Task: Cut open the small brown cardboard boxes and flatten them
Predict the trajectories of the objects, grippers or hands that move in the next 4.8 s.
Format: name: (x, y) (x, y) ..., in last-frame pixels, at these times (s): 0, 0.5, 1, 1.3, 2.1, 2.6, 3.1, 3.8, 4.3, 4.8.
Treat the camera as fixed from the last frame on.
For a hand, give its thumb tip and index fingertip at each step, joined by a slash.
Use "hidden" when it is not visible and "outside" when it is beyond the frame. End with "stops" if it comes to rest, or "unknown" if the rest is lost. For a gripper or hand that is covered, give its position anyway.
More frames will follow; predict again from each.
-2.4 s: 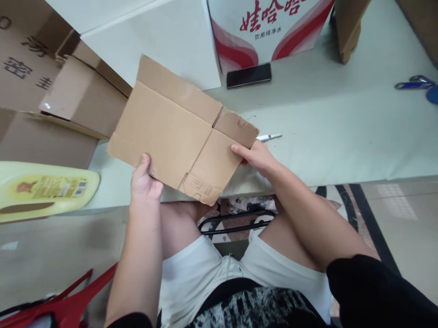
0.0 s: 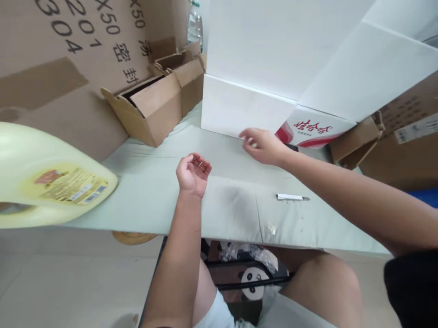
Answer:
small brown cardboard box: (149, 108) (153, 110) (242, 180) (254, 184) (252, 186) (253, 189) (255, 199) (260, 189) (257, 185) (254, 186)
left hand: (192, 156)/(195, 157) (170, 159)/(169, 163) (183, 153)/(183, 154) (238, 160)/(233, 154) (234, 162)/(243, 157) (236, 166)/(251, 171) (240, 178)/(251, 166) (238, 183)/(242, 156) (238, 170)/(248, 160) (256, 183)/(244, 152)
right hand: (245, 147)/(238, 140) (150, 124)/(145, 127) (300, 178)/(292, 184) (309, 193)/(299, 193) (311, 208)/(300, 201) (323, 205)/(341, 180) (321, 197)/(316, 181) (321, 194)/(319, 186) (333, 215)/(298, 188) (302, 198)/(318, 174)

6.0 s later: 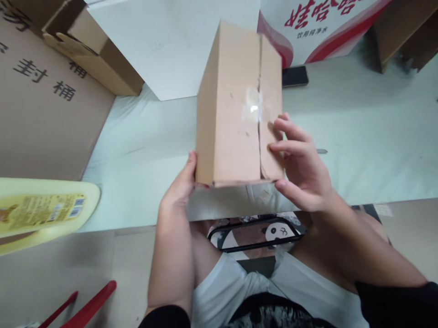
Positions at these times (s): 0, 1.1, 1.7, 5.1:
small brown cardboard box: (238, 109) (236, 143) (252, 146) (224, 149)
white utility knife: (322, 151) (291, 152) (328, 165) (289, 123)
right hand: (273, 192)/(268, 145) (291, 154)/(284, 146) (309, 160)/(312, 164) (263, 172)/(259, 157)

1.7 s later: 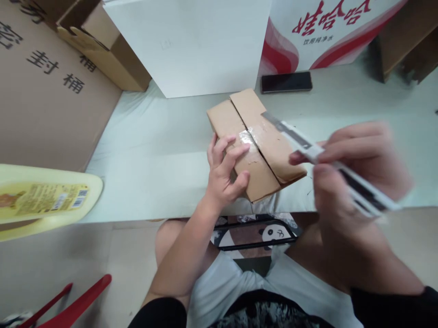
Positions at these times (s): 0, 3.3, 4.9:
small brown cardboard box: (256, 146) (228, 147) (247, 125)
white utility knife: (328, 166) (293, 126) (293, 126)
left hand: (248, 173)/(248, 148) (240, 168)/(226, 161) (212, 157)/(195, 128)
right hand: (311, 160)/(314, 165) (265, 172)/(263, 156) (287, 145)/(318, 111)

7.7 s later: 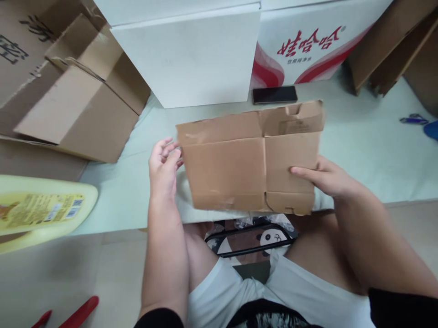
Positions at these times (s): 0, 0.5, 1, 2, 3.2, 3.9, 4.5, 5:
small brown cardboard box: (252, 162) (260, 158) (288, 143) stops
small brown cardboard box with printed seam: (79, 111) (79, 111) (79, 111) (79, 111) (221, 154) (224, 148) (214, 153) (227, 135)
left hand: (181, 150)/(172, 141) (179, 149)/(179, 148) (179, 149)/(178, 148) (95, 163)/(97, 170) (111, 171)/(124, 150) (157, 160)/(131, 130) (136, 152)/(142, 147) (174, 159)/(198, 174)

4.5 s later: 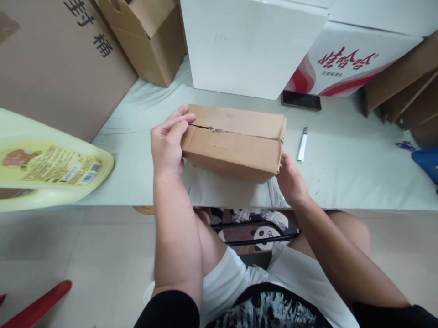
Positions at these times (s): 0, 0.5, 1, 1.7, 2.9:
small brown cardboard box with printed seam: (234, 143) (254, 127) (240, 143) (259, 137) (254, 145)
left hand: (186, 119)/(192, 116) (219, 136)/(229, 157) (209, 130)/(212, 115) (249, 143)/(255, 142) (261, 155)/(251, 133)
right hand: (287, 163)/(270, 148) (275, 171)/(263, 147) (240, 170)/(237, 150) (296, 165)/(299, 162) unknown

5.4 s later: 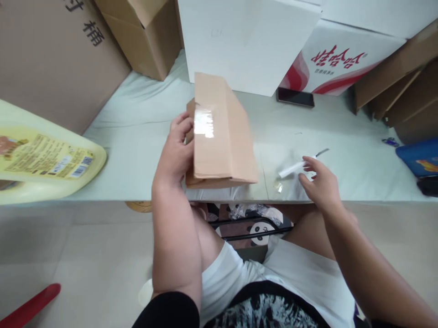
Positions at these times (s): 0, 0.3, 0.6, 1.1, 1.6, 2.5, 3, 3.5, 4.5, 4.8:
small brown cardboard box with printed seam: (220, 135) (238, 131) (246, 132) (252, 137) (246, 134) (253, 162) (247, 144) (248, 162) (389, 110) (435, 102)
white utility knife: (300, 166) (299, 152) stops
left hand: (212, 132)/(207, 127) (207, 132)/(197, 131) (209, 137)/(211, 133) (210, 122)/(215, 123) (227, 141)/(217, 114) (217, 140)/(212, 127) (202, 118)/(206, 128) (196, 112)/(210, 127) (250, 120)/(244, 122) (242, 120)/(237, 123)
right hand: (300, 174)/(301, 158) (293, 172)/(293, 157) (274, 173)/(275, 157) (274, 169)/(290, 164) (293, 171)/(289, 165) (313, 169)/(306, 163) (294, 177)/(283, 167) (290, 175)/(283, 169) (367, 166)/(370, 166) (404, 146)/(419, 144)

